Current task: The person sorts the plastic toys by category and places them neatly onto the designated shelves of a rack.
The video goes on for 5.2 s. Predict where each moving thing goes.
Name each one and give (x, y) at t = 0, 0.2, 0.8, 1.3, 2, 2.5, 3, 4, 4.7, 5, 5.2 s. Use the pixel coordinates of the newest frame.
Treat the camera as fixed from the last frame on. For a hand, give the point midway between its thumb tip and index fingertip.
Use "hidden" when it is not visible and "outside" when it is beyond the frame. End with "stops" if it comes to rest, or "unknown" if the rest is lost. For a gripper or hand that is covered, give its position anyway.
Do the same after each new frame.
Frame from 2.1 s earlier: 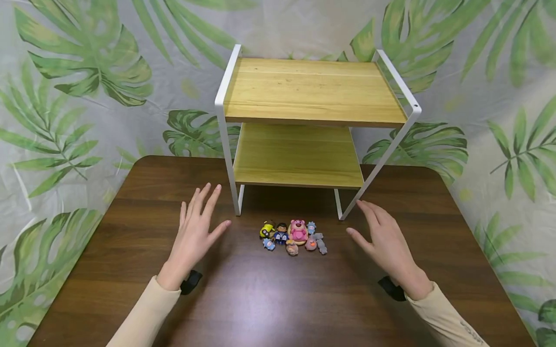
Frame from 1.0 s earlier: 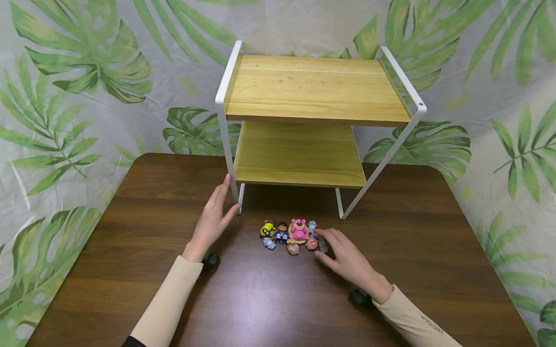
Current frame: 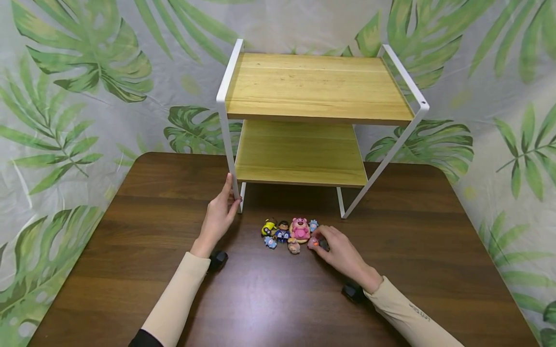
small pink toy duck: (314, 243) (315, 241) (313, 229) (308, 215) (299, 198) (290, 185) (280, 176) (255, 165) (250, 164) stops
right hand: (314, 241) (316, 239) (313, 227) (307, 214) (300, 195) (292, 181) (281, 173) (255, 163) (250, 162) stops

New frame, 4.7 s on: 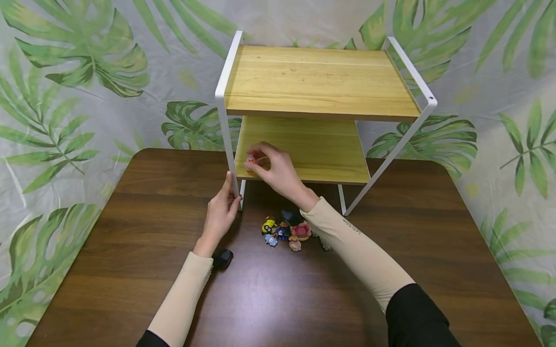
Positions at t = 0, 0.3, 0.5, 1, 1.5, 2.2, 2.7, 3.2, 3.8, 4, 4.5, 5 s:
right hand: (251, 159) (251, 159) (251, 158) (260, 158) (284, 167) (301, 190) (310, 205) (316, 212) (317, 218) (317, 218) (314, 220) (314, 222)

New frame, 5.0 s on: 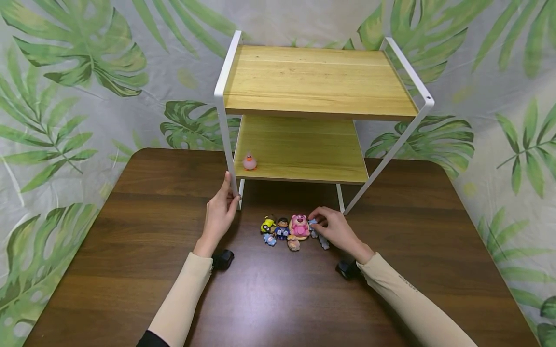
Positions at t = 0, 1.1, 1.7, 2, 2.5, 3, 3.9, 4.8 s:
small light blue toy figure: (314, 224) (310, 216) (305, 211) (301, 207) (294, 197) (289, 185) (281, 171) (272, 163)
right hand: (313, 222) (311, 215) (306, 209) (301, 205) (295, 196) (291, 185) (283, 170) (273, 161)

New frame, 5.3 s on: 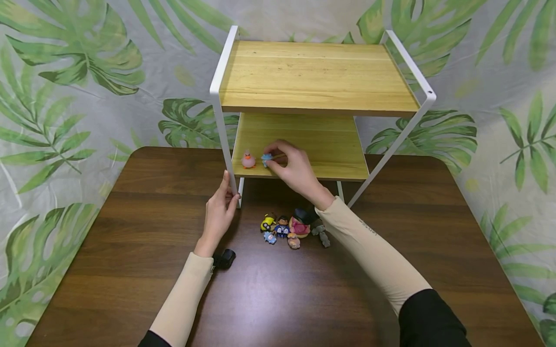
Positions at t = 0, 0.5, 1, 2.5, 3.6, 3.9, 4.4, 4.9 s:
right hand: (268, 158) (267, 158) (272, 156) (273, 156) (303, 185) (303, 198) (301, 214) (302, 223)

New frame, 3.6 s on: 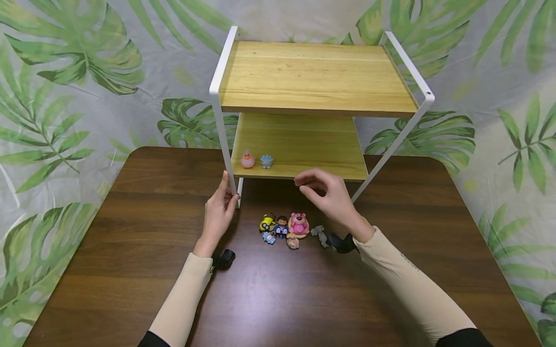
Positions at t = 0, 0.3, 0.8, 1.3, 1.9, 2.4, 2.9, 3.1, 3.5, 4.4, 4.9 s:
pink bear toy on a round base: (298, 225) (298, 225) (298, 225) (298, 225) (298, 224) (299, 224) (300, 222) (300, 220) (300, 219) (301, 211) (302, 204)
right hand: (302, 185) (302, 198) (300, 214) (301, 223) (301, 225) (300, 224) (302, 221) (302, 220) (301, 218) (303, 210) (303, 203)

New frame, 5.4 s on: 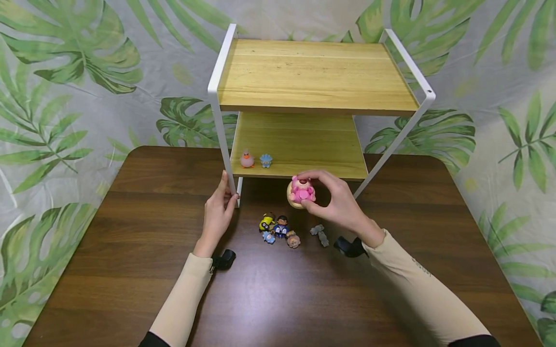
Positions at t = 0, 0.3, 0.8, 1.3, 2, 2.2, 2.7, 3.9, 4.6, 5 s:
pink bear toy on a round base: (301, 192) (300, 186) (299, 178) (297, 169) (294, 158) stops
right hand: (303, 191) (302, 185) (302, 176) (300, 167) (295, 156) (295, 155) (293, 153) (297, 151) (315, 162) (322, 173)

